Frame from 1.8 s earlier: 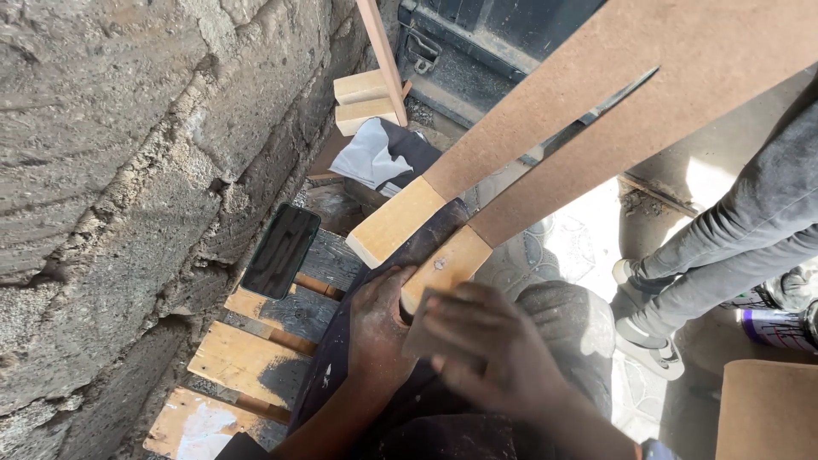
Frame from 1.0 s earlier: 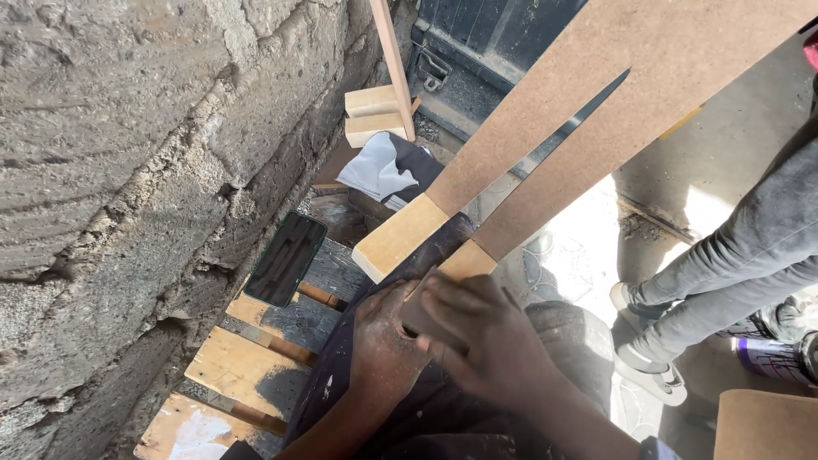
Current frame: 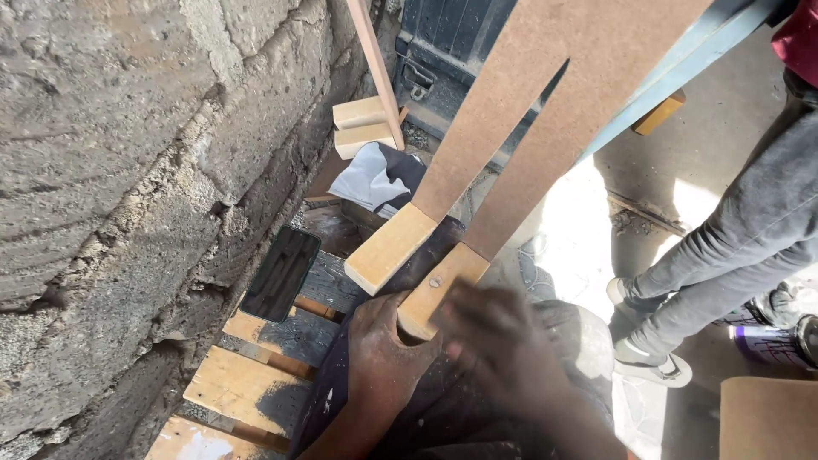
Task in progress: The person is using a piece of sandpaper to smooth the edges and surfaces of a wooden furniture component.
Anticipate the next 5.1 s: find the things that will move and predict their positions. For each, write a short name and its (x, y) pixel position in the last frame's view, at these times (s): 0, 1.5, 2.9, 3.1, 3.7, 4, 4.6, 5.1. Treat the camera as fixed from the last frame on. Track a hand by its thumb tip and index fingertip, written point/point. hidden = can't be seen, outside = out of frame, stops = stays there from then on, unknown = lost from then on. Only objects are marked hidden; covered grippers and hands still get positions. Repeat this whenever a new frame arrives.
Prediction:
slotted wooden board with two block feet: (556, 141) (494, 135) (566, 149) (556, 143) (559, 143) (542, 134) (557, 144) (545, 139)
gray sandpaper piece: (458, 314) (483, 321) (385, 255) (427, 276) (429, 291) (455, 258) (463, 246) (462, 251)
left hand: (439, 327)/(411, 298) (423, 308)/(428, 286) (386, 269)/(396, 242) (421, 301)/(428, 285) (438, 298)/(426, 324) (467, 288)/(466, 260) (462, 267)/(472, 255) (456, 281)/(456, 293)
right hand: (450, 350)/(446, 312) (477, 303)/(486, 301) (489, 222)/(490, 220) (481, 212)/(481, 223) (473, 205)/(471, 232) (470, 208)/(475, 230) (480, 207)/(484, 224) (474, 209)/(476, 228)

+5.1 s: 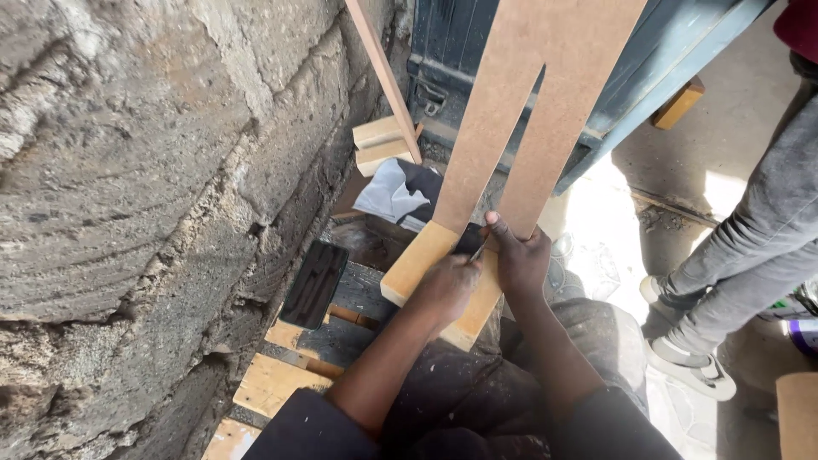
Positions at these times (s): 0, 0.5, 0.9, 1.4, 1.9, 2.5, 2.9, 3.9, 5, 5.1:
slotted wooden board with two block feet: (547, 141) (566, 145) (626, 192) (619, 201) (637, 198) (630, 205) (606, 195) (612, 190) (599, 181) (592, 180)
gray sandpaper piece: (478, 252) (468, 270) (456, 297) (450, 310) (464, 282) (477, 281) (465, 278) (417, 314) (418, 308) (445, 282)
left hand: (474, 280)/(476, 293) (472, 277)/(467, 285) (458, 305)/(465, 295) (450, 331)/(449, 320) (461, 318)/(486, 267) (471, 304)/(490, 263) (456, 309)/(468, 290) (429, 329)/(441, 305) (426, 330)/(450, 301) (446, 304)/(475, 286)
right hand: (485, 211)/(490, 229) (496, 216)/(489, 241) (519, 220)/(497, 240) (509, 228)/(490, 249) (521, 227)/(501, 248) (520, 230)/(496, 253) (505, 229)/(491, 246) (511, 230)/(518, 266) (505, 226)/(505, 242) (503, 225)/(502, 243)

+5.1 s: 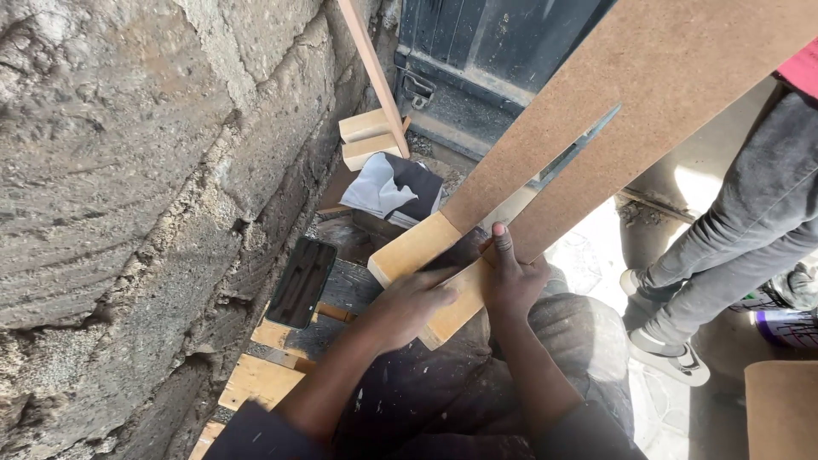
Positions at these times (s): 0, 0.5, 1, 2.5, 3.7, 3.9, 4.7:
slotted wooden board with two block feet: (588, 179) (592, 177) (590, 172) (569, 171) (581, 166) (584, 176) (572, 166)
gray sandpaper piece: (441, 280) (430, 293) (424, 299) (446, 334) (471, 296) (473, 311) (511, 310)
left hand: (442, 302)/(470, 284) (431, 321)/(434, 312) (448, 301)/(465, 291) (466, 379)/(451, 318) (476, 326)/(484, 297) (478, 330)/(488, 297) (463, 331)/(467, 295)
right hand: (499, 223)/(497, 240) (500, 222)/(490, 246) (501, 222)/(499, 241) (499, 238)/(492, 239) (486, 262)/(491, 252) (485, 276)/(492, 275) (524, 302)/(534, 284)

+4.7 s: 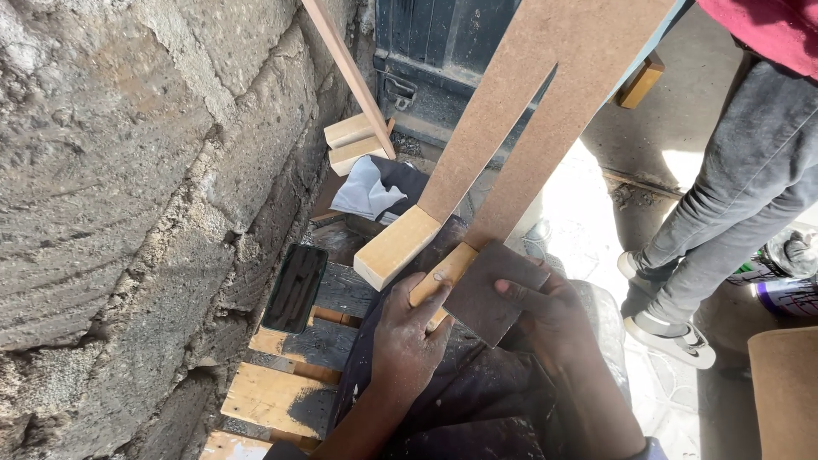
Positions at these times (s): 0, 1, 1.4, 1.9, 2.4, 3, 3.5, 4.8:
slotted wooden board with two block feet: (539, 147) (536, 154) (546, 157) (536, 155) (541, 157) (549, 168) (537, 155) (542, 152)
gray sandpaper piece: (493, 293) (457, 320) (466, 313) (448, 332) (435, 342) (421, 294) (445, 287) (424, 306)
left hand: (450, 317)/(449, 281) (449, 317)/(431, 277) (451, 312)/(428, 277) (445, 308)/(420, 275) (435, 307)/(421, 276) (426, 309)/(427, 282) (444, 315)/(420, 280) (443, 304)/(426, 270)
right hand: (504, 283)/(514, 266) (472, 340)/(451, 304) (477, 341)/(453, 301) (449, 362)/(433, 309) (420, 368)/(423, 316) (405, 327)/(421, 281) (429, 330)/(435, 296) (424, 325)/(426, 289)

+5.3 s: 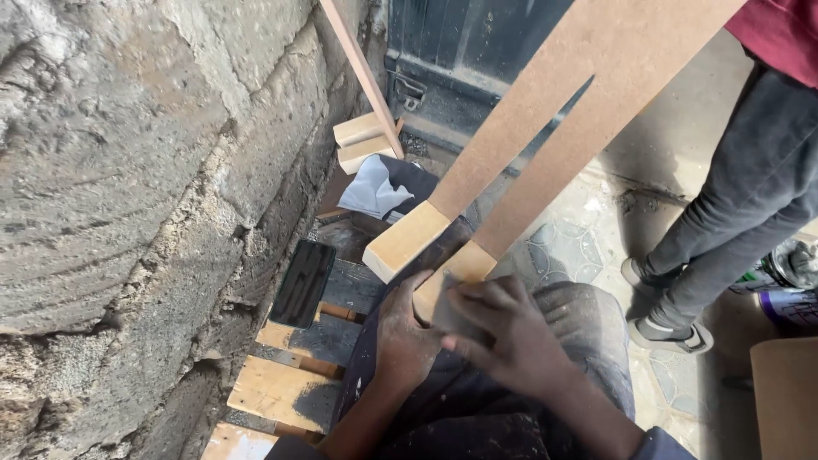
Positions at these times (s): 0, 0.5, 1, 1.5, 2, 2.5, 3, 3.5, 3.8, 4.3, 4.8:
slotted wooden board with two block feet: (562, 160) (558, 160) (525, 162) (498, 144) (546, 164) (540, 144) (461, 135) (497, 141) (526, 149) (541, 154) (550, 165)
gray sandpaper piece: (458, 308) (434, 275) (376, 275) (376, 273) (431, 245) (458, 252) (474, 262) (464, 285) (469, 288) stops
left hand: (462, 324)/(429, 275) (456, 320)/(424, 307) (326, 295)/(282, 275) (332, 286)/(283, 266) (428, 302)/(415, 290) (428, 287)/(436, 274) (436, 288)/(424, 257) (445, 300)/(428, 271) (445, 303)/(422, 277) (426, 274)/(430, 266) (423, 282)/(428, 267)
right hand: (449, 339)/(453, 291) (452, 252)/(451, 275) (390, 251)/(388, 272) (389, 252)/(386, 271) (451, 226)/(447, 230) (470, 227)/(471, 236) (476, 279)/(462, 250) (471, 312)/(456, 265) (466, 313)/(457, 265) stops

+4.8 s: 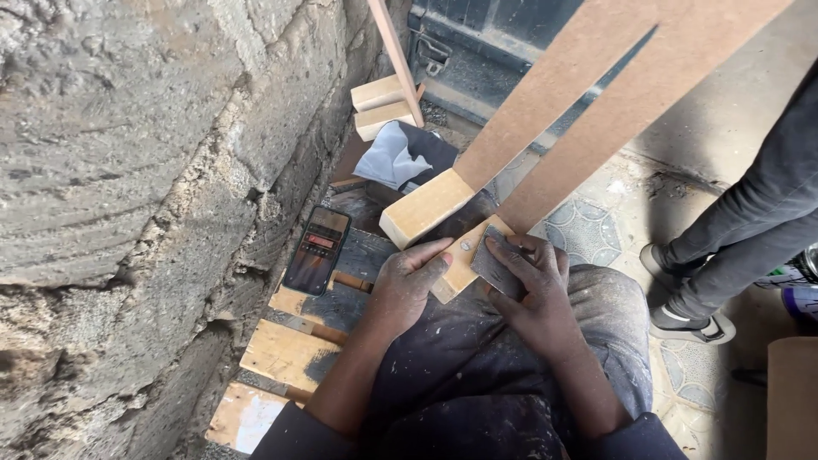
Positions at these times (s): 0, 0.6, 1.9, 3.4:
slotted wooden board with two block feet: (598, 134) (585, 129) (664, 277) (646, 307)
gray sandpaper piece: (497, 263) (499, 262) (592, 276) (561, 235)
left hand: (446, 255)/(452, 240) (452, 261)/(444, 246) (469, 211)/(429, 165) (521, 252)/(499, 223)
right hand: (486, 292)/(488, 239) (487, 285)/(493, 233) (606, 287)/(589, 275) (552, 274)/(522, 237)

